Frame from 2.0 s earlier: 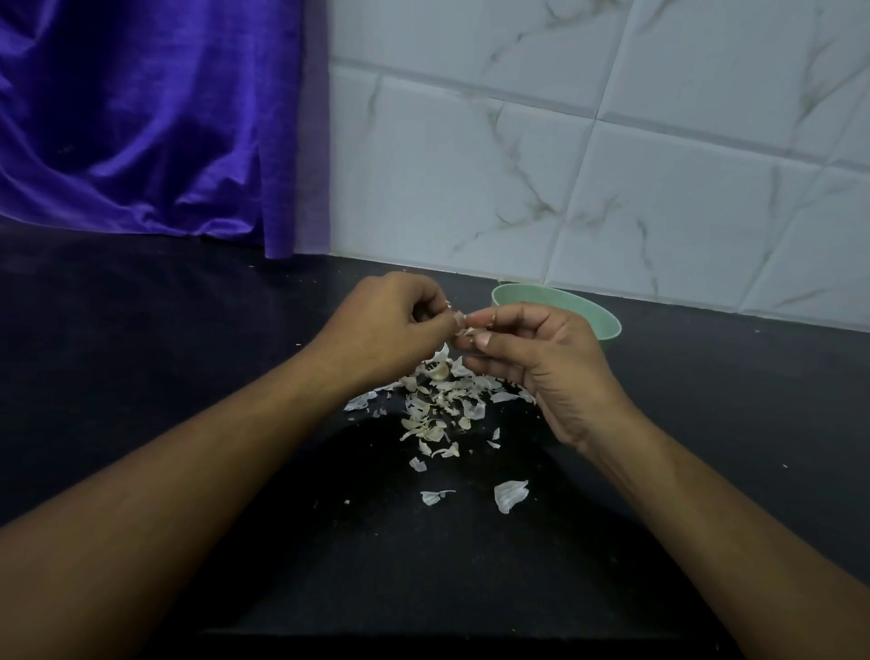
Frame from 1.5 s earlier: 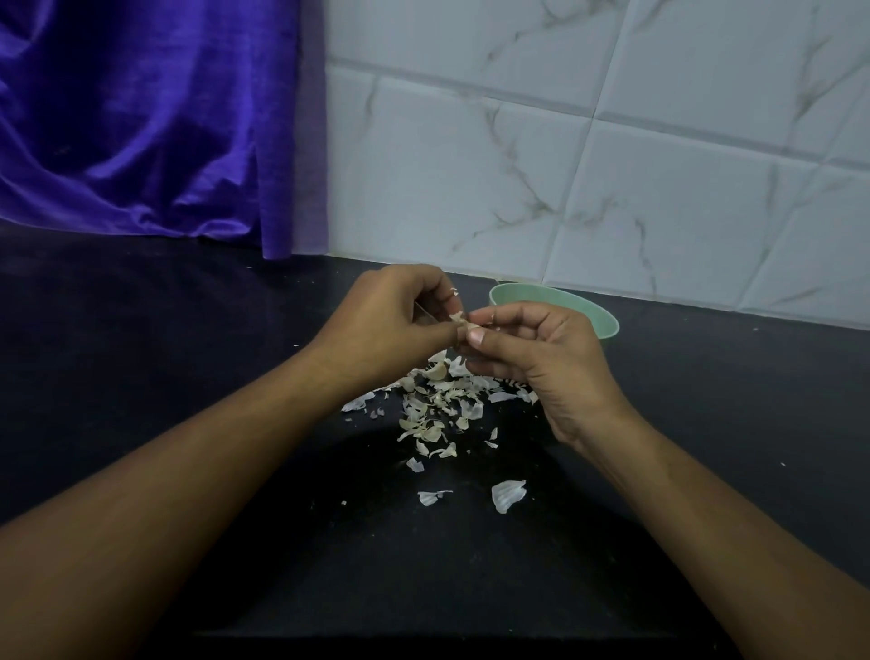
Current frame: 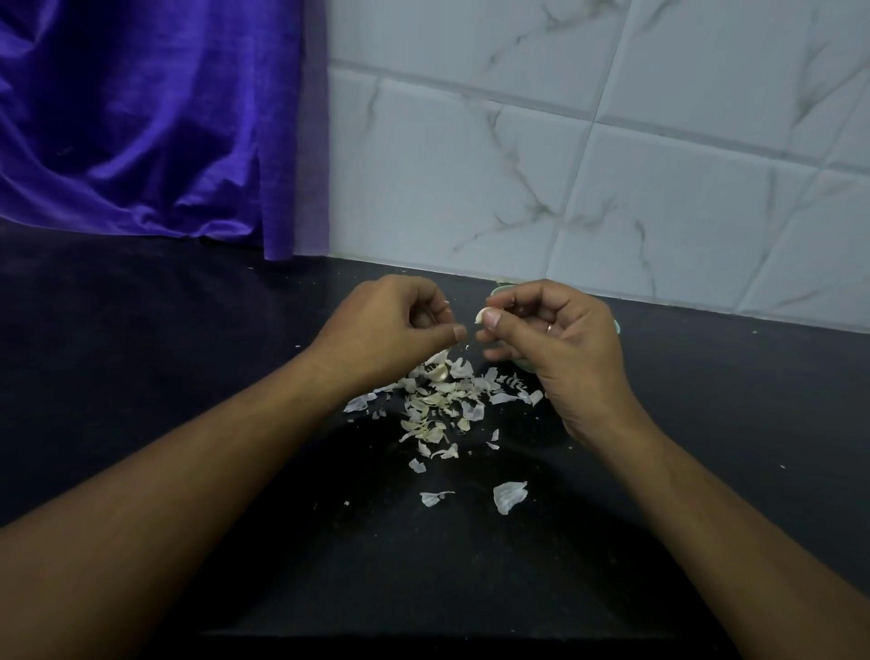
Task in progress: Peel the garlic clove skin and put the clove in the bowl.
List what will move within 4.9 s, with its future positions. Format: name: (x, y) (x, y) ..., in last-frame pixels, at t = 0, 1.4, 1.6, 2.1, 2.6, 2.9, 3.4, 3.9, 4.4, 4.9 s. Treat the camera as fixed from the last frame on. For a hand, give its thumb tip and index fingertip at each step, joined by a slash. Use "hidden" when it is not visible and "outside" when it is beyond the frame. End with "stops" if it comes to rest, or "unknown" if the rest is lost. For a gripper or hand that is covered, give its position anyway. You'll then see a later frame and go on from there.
small garlic clove: hidden (436, 373) (436, 372) (457, 334) (461, 324) (462, 323) (445, 325) (436, 331) (458, 338) (451, 323)
left hand: (465, 327)/(445, 335) (418, 358)/(436, 359) (427, 367)/(433, 368) (458, 331)/(447, 340) (470, 315)/(462, 329) (471, 309)/(460, 328) (448, 310)/(437, 319) (440, 321)/(437, 312) (458, 331)/(446, 325) (443, 325)/(442, 323)
right hand: (492, 318)/(494, 308) (434, 378)/(439, 371) (435, 375)/(439, 374) (457, 350)/(456, 342) (463, 335)/(456, 334) (461, 332)/(448, 337) (472, 333)/(468, 343) (450, 368)/(459, 356) (458, 352)/(462, 343) (481, 333)/(471, 324)

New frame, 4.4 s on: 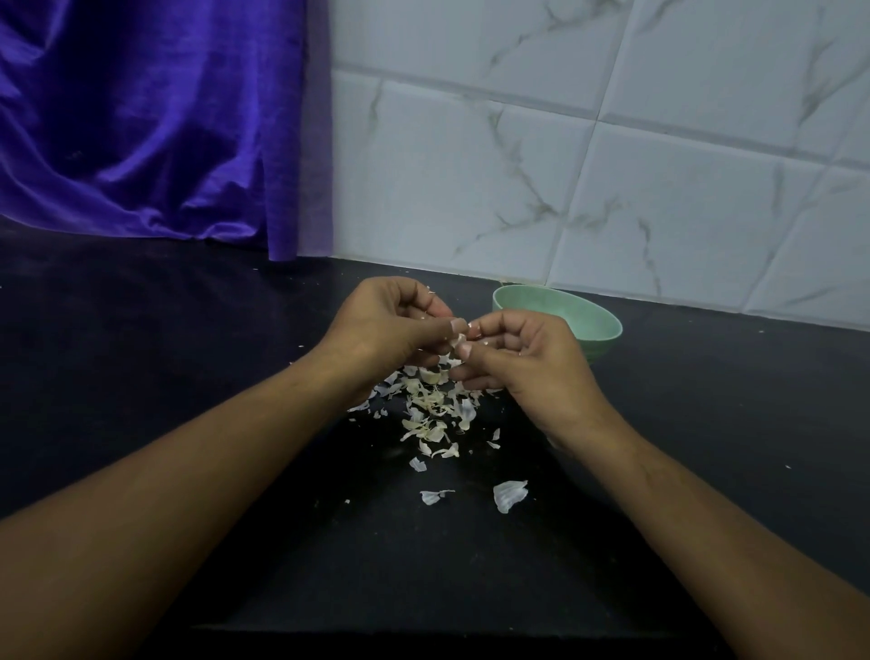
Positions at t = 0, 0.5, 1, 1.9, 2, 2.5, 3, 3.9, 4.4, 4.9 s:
small garlic clove: (459, 337) (452, 323) (448, 315) (449, 317) (451, 318) (475, 318) (490, 315) (464, 324) (462, 322) (460, 340)
left hand: (459, 331)/(447, 325) (445, 325)/(443, 323) (439, 312)/(439, 314) (438, 315)/(438, 315) (440, 315)/(440, 315) (460, 304)/(464, 319) (467, 325)/(447, 334) (457, 309)/(460, 317) (464, 326)/(466, 325) (463, 334)/(468, 337)
right hand: (459, 351)/(463, 343) (482, 332)/(472, 324) (480, 338)/(459, 324) (481, 340)/(459, 329) (465, 344)/(475, 342) (486, 322)/(485, 315) (491, 325)/(480, 302) (481, 322)/(474, 331) (471, 328)/(470, 331) (469, 340)/(475, 356)

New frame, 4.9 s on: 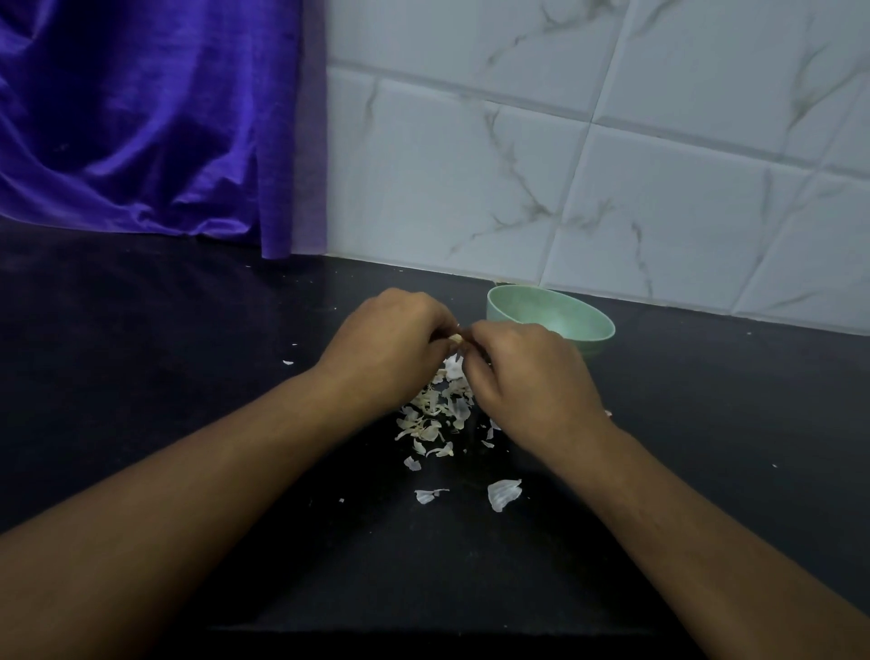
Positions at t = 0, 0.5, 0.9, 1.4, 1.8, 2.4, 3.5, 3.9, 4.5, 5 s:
small garlic clove: (455, 339) (460, 341) (469, 339) (474, 315) (447, 283) (455, 297) (477, 313) (475, 318) (475, 320) (477, 311)
left hand: (458, 333)/(463, 336) (462, 343)/(468, 345) (467, 342)/(476, 342) (473, 323)/(482, 316) (448, 293)/(458, 286) (457, 310)/(449, 302) (465, 308)/(464, 320) (463, 313)/(462, 330) (469, 316)/(458, 334) (445, 304)/(432, 332)
right hand: (464, 340)/(469, 356) (468, 347)/(488, 367) (475, 341)/(494, 374) (485, 325)/(473, 341) (465, 334)/(458, 342) (463, 342)/(483, 343) (481, 323)/(482, 310) (481, 328)/(479, 313) (471, 327)/(472, 316) (480, 321)/(476, 300)

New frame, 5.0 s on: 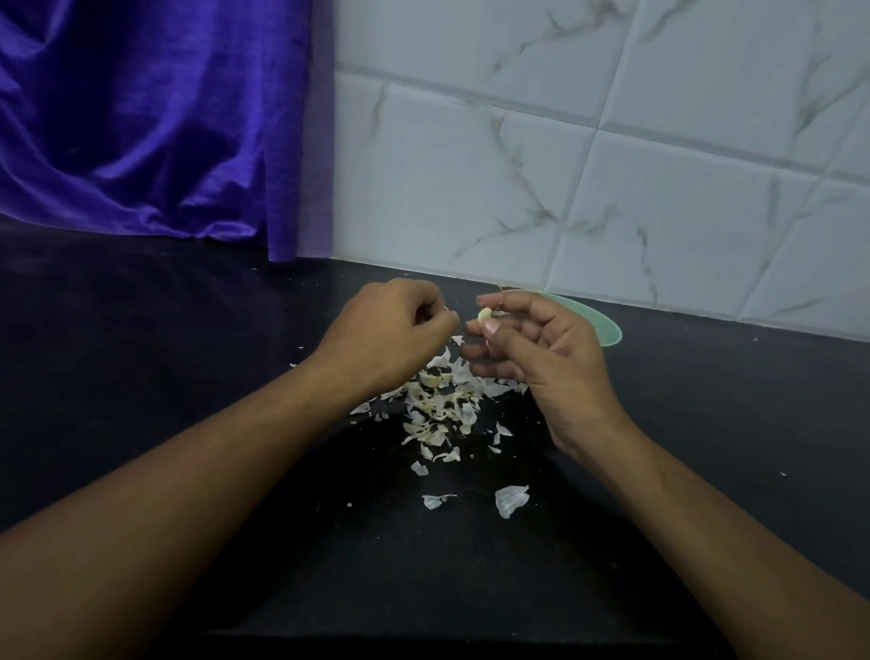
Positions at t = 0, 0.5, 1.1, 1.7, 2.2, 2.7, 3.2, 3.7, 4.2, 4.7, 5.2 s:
left hand: (452, 309)/(440, 337) (479, 315)/(466, 328) (470, 328)/(467, 336) (462, 320)/(464, 336) (455, 317)/(462, 336) (466, 317)/(464, 336) (465, 323)/(459, 341) (438, 317)/(434, 337) (463, 317)/(472, 323) (465, 329)/(469, 335) (470, 321)/(459, 332)
right hand: (487, 326)/(483, 305) (483, 333)/(476, 321) (480, 335)/(479, 323) (478, 333)/(476, 318) (486, 329)/(479, 313) (483, 330)/(476, 317) (483, 331)/(472, 319) (491, 319)/(477, 311) (492, 320)/(484, 314) (488, 328)/(483, 323) (480, 330)/(480, 327)

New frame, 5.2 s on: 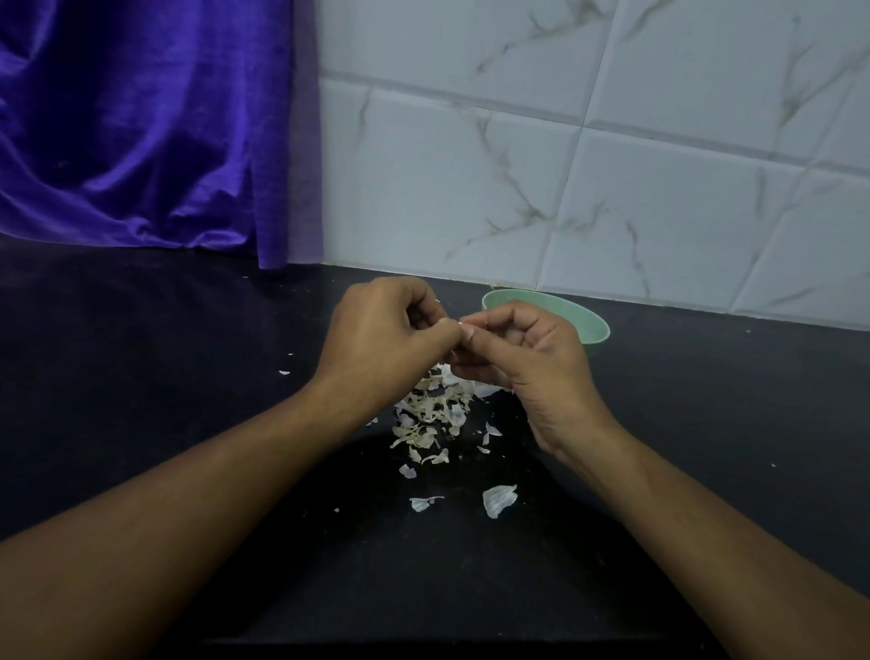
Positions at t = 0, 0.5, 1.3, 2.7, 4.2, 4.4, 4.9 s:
small garlic clove: (461, 325) (462, 319) (460, 308) (467, 317) (478, 308) stops
left hand: (456, 323)/(444, 334) (464, 315)/(449, 324) (447, 308)/(453, 325) (462, 313)/(458, 332) (454, 310)/(437, 331) (465, 320)/(449, 318) (461, 316)/(456, 318)
right hand: (466, 332)/(466, 329) (471, 329)/(467, 326) (469, 316)/(461, 305) (468, 329)/(462, 315) (482, 314)/(466, 308) (481, 314)/(469, 311) (476, 325)/(471, 301)

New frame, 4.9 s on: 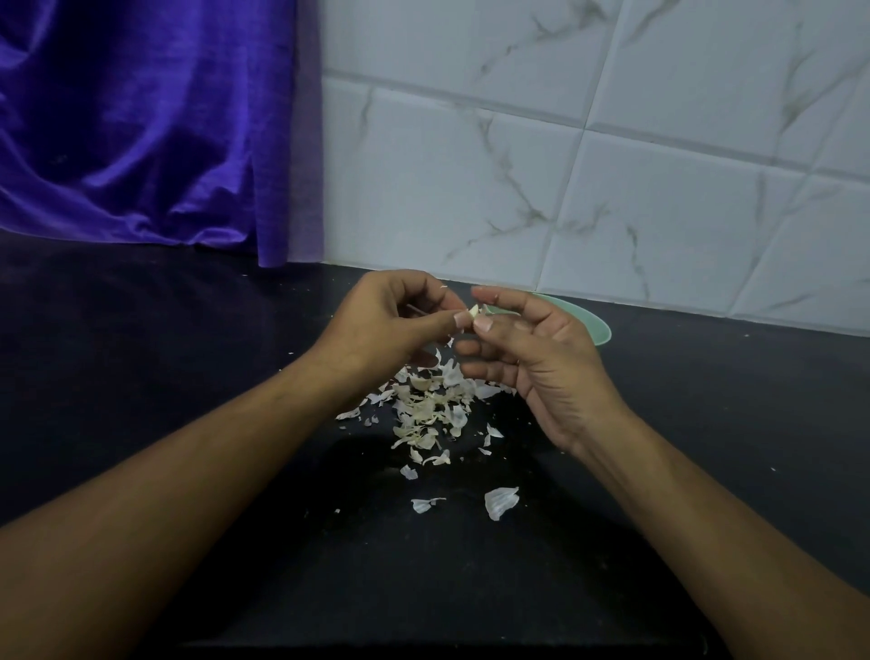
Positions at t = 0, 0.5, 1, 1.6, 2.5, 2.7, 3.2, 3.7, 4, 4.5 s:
small garlic clove: (476, 312) (535, 283) hidden hidden hidden hidden hidden hidden hidden hidden
small garlic clove: hidden hidden hidden (443, 362) (459, 344) (453, 349) (456, 359) (479, 333) (463, 300) (448, 293)
left hand: (464, 317)/(458, 319) (452, 309)/(452, 316) (443, 313)/(434, 327) (443, 369)/(440, 362) (452, 339)/(451, 343) (457, 350)/(454, 349) (462, 354)/(457, 351) (475, 334)/(477, 329) (460, 306)/(466, 304) (446, 300)/(451, 292)
right hand: (478, 326)/(474, 301) (536, 290)/(545, 282) (560, 291)/(556, 287) (452, 368)/(452, 356) (460, 347)/(459, 353) (462, 352)/(453, 362) (468, 363)/(479, 386) (484, 342)/(472, 349) (462, 345)/(454, 356) (471, 356)/(460, 347)

